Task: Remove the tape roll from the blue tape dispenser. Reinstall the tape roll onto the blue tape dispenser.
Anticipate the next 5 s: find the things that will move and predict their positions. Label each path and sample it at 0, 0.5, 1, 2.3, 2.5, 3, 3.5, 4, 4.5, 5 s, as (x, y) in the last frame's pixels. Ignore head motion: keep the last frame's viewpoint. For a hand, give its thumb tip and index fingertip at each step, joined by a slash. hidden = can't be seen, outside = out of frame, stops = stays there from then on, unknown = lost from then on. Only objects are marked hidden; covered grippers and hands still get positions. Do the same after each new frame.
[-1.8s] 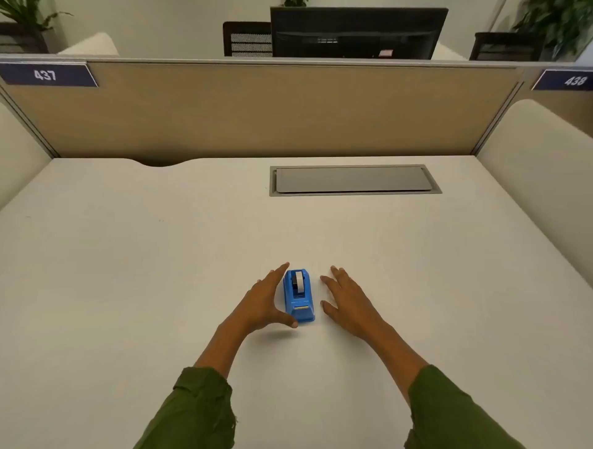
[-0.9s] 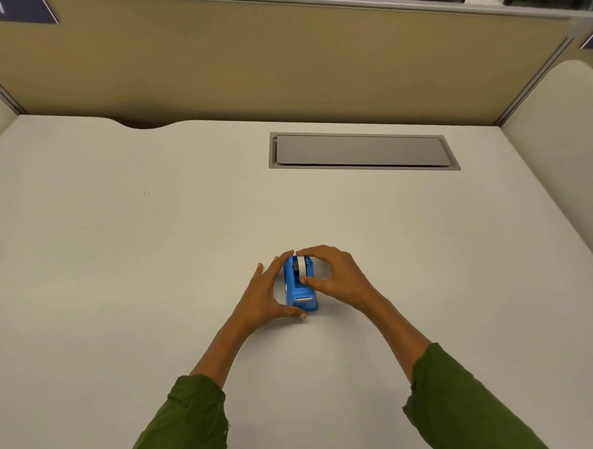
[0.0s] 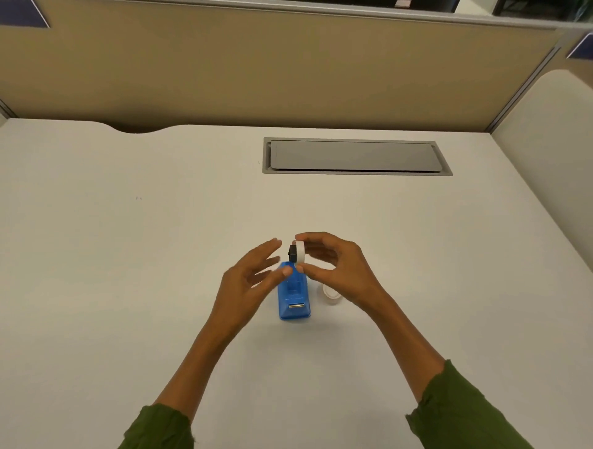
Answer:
small white tape roll: (300, 253) (298, 250) (310, 229) (295, 241) stops
black tape spindle: (293, 253) (289, 247) (292, 249) (301, 265) (309, 266) (313, 268) (324, 268) (297, 275) (288, 270) (288, 271)
clear tape roll: (331, 294) (331, 294) (331, 294) (336, 275) (335, 264) (325, 268) (320, 272) (305, 279) (293, 270) (294, 270)
left hand: (291, 273)/(280, 239) (290, 255)/(288, 238) (287, 251)/(287, 243) (298, 268)/(297, 256) (303, 269)/(303, 258) (307, 271)/(309, 263) (309, 274)/(310, 260) (298, 285)/(294, 268) (285, 274)/(279, 259) (286, 277)/(280, 260)
right hand: (298, 267)/(296, 238) (297, 266)/(294, 235) (308, 239)/(309, 212) (331, 287)/(331, 257) (329, 284)/(331, 245) (319, 286)/(320, 244) (316, 292)/(312, 253) (305, 295)/(302, 258) (293, 284)/(292, 251) (292, 284)/(292, 256)

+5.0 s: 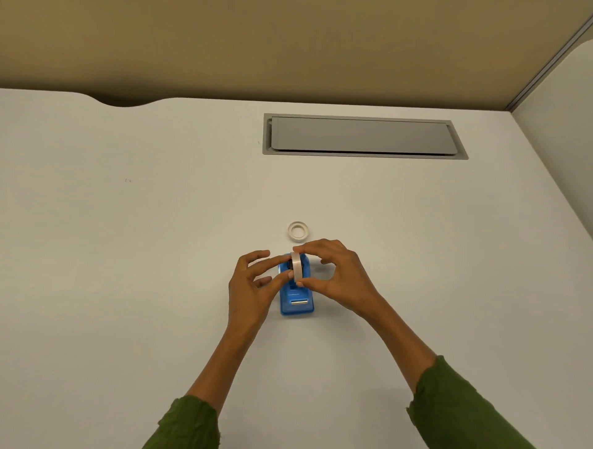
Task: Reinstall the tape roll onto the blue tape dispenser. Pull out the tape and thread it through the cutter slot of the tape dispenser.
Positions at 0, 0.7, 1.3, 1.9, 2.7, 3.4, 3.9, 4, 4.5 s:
left hand: (288, 271)/(282, 253) (286, 271)/(273, 252) (301, 283)/(288, 248) (299, 281)/(290, 249) (301, 278)/(291, 249) (301, 282)/(288, 249) (297, 278)/(282, 244) stops
right hand: (294, 279)/(295, 248) (293, 278)/(295, 247) (296, 271)/(297, 249) (294, 270)/(296, 254) (296, 259)/(294, 250) (295, 249)/(294, 250) (295, 269)/(292, 252) (295, 264)/(293, 251) (296, 256)/(296, 247)

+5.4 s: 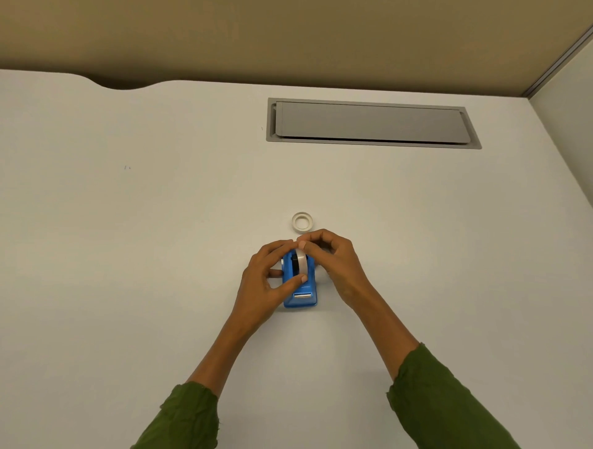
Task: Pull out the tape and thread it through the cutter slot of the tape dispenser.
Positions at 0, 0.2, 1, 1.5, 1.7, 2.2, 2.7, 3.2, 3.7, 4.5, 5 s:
right hand: (302, 244)/(300, 239) (301, 265)/(299, 235) (298, 248)/(297, 244) (301, 259)/(299, 243) (303, 250)/(300, 244) (302, 240)/(300, 241) (301, 257)/(299, 245) (300, 242)/(299, 241) (304, 260)/(298, 245) (300, 258)/(300, 245) (302, 250)/(301, 244)

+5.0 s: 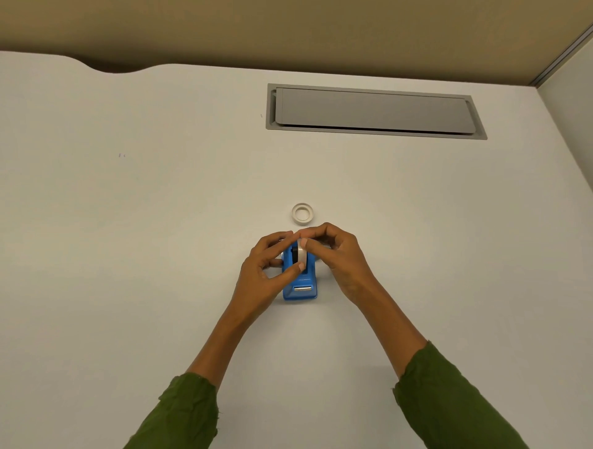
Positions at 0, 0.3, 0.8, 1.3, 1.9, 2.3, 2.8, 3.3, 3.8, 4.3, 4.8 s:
right hand: (302, 242)/(301, 236) (296, 256)/(300, 238) (297, 245)/(301, 237) (301, 250)/(299, 242) (302, 244)/(301, 246) (298, 255)/(303, 246) (300, 247)/(297, 244) (301, 240)/(299, 238) (306, 260)/(305, 247) (301, 268)/(305, 247) (310, 257)/(309, 246)

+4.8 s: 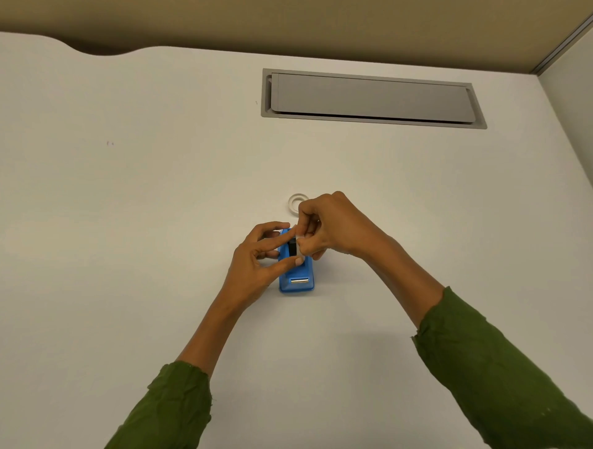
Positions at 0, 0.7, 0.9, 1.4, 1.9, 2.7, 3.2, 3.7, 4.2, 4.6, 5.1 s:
left hand: (299, 256)/(293, 230) (298, 255)/(292, 229) (299, 255)/(293, 229) (298, 256)/(293, 229) (298, 257)/(293, 230) (298, 258)/(293, 230) (303, 258)/(292, 219) (301, 252)/(292, 224) (298, 240)/(296, 226) (296, 231)/(293, 230) (295, 234)/(294, 231)
right hand: (307, 249)/(306, 238) (301, 236)/(303, 238) (301, 249)/(303, 239) (306, 239)/(301, 235) (304, 235)/(302, 236) (298, 233)/(297, 233) (298, 235)/(297, 234) (300, 237)/(299, 235) (298, 229)/(300, 231) (299, 245)/(302, 235) (300, 245)/(301, 236)

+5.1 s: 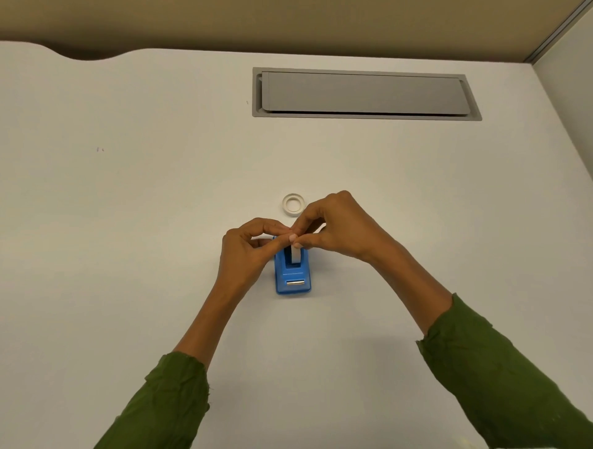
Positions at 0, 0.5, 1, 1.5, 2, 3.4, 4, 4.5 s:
right hand: (295, 247)/(296, 237) (302, 258)/(300, 231) (305, 258)/(306, 231) (306, 234)/(306, 225) (297, 264)/(298, 241) (300, 244)/(297, 238) (299, 245)/(295, 238) (300, 243)/(301, 245)

